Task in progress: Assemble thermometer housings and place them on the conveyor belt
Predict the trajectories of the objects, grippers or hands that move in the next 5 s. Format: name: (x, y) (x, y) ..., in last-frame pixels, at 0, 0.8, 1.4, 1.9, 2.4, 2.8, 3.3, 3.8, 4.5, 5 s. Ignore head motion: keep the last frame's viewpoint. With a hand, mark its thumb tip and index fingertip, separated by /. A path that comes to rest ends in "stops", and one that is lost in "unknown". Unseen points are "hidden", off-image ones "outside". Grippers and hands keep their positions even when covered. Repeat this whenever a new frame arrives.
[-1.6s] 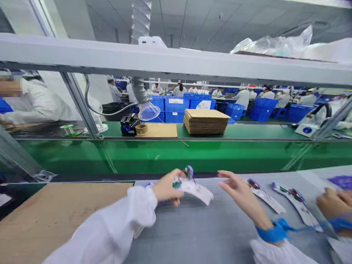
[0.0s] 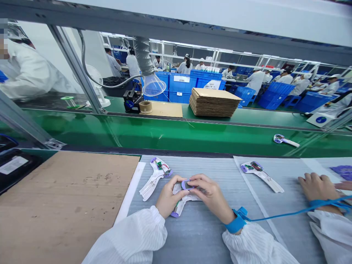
white and purple thermometer housing: (185, 197) (185, 197) (187, 197) (189, 198) (185, 195) (186, 187) (183, 184) (185, 186) (185, 185) (190, 199)
left hand: (188, 190)/(187, 183) (188, 190)/(188, 183) (189, 193)/(189, 185) (193, 196)/(193, 189) (190, 191)/(189, 184) (185, 188)/(186, 181) (188, 192)/(184, 177) (193, 192)/(188, 177) (192, 191)/(187, 177) (196, 206)/(193, 200)
right hand: (192, 189)/(187, 185) (192, 188)/(186, 184) (193, 186)/(192, 184) (195, 184)/(195, 187) (194, 188)/(194, 193) (185, 188)/(193, 177) (186, 193)/(192, 182) (183, 196)/(190, 183) (182, 196)/(189, 183) (194, 204)/(188, 193)

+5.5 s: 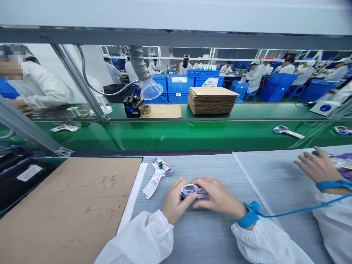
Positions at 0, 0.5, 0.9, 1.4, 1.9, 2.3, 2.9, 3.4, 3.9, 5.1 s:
white and purple thermometer housing: (191, 192) (264, 171) (271, 178) (271, 178) (271, 178) (271, 178) (271, 178) (271, 178) (271, 178) hidden
white and purple thermometer housing: (157, 175) (156, 181) (189, 194) (188, 194) (186, 190) (186, 190) (186, 191) (189, 192) (182, 184) (183, 179)
left hand: (198, 196)/(194, 198) (161, 170)/(167, 168) (185, 183)/(188, 182) (189, 184)/(185, 181) (188, 183)/(187, 179) (188, 183)/(187, 179) (188, 184)/(187, 180) (190, 188)/(191, 181) (185, 180)/(183, 176) (189, 185)/(185, 170)
right hand: (190, 202)/(189, 194) (266, 171)/(269, 168) (192, 177)/(190, 172) (192, 186)/(185, 181) (191, 182)/(185, 176) (191, 183)/(185, 178) (191, 183)/(189, 180) (193, 178)/(191, 180) (190, 182)/(189, 182) (185, 188)/(188, 177)

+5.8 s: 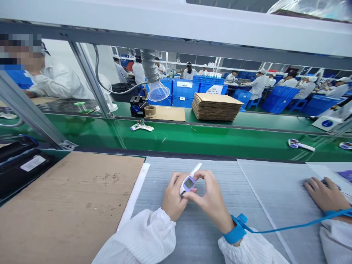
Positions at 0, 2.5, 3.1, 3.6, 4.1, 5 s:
white and purple thermometer housing: (189, 183) (271, 184) stops
white and purple thermometer housing: (142, 127) hidden (187, 189) (187, 189) (189, 190) (186, 187)

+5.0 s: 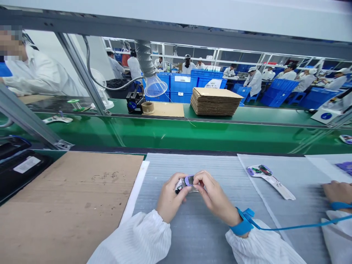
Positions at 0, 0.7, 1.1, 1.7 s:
left hand: (190, 186)/(190, 180) (190, 187)/(186, 173) stops
right hand: (197, 184)/(195, 188) (191, 185)/(198, 173) (189, 190)/(192, 174) (187, 191)/(193, 168)

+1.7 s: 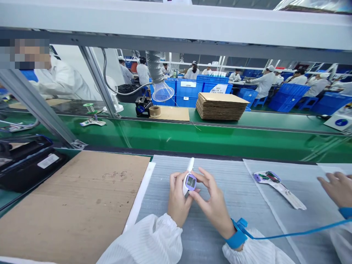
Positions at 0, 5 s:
left hand: (195, 188)/(190, 173) (157, 142)/(155, 137)

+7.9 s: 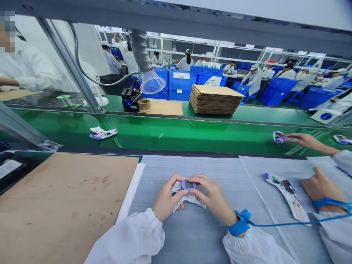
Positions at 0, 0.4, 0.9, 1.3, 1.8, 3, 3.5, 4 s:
white and purple thermometer housing: (187, 194) (187, 193) (187, 193) (192, 194) (192, 196) (183, 186) (185, 187) (186, 187)
left hand: (189, 190)/(187, 183) (188, 190)/(187, 184) (188, 189)/(187, 183) (191, 193)/(192, 185) (192, 195)/(194, 189) (189, 191)/(183, 175) (190, 193)/(188, 177) (191, 194)/(187, 177)
right hand: (192, 189)/(188, 182) (192, 190)/(187, 182) (193, 189)/(187, 183) (198, 184)/(198, 184) (198, 186)/(196, 189) (188, 197)/(193, 184) (187, 197)/(192, 184) (184, 197)/(190, 182)

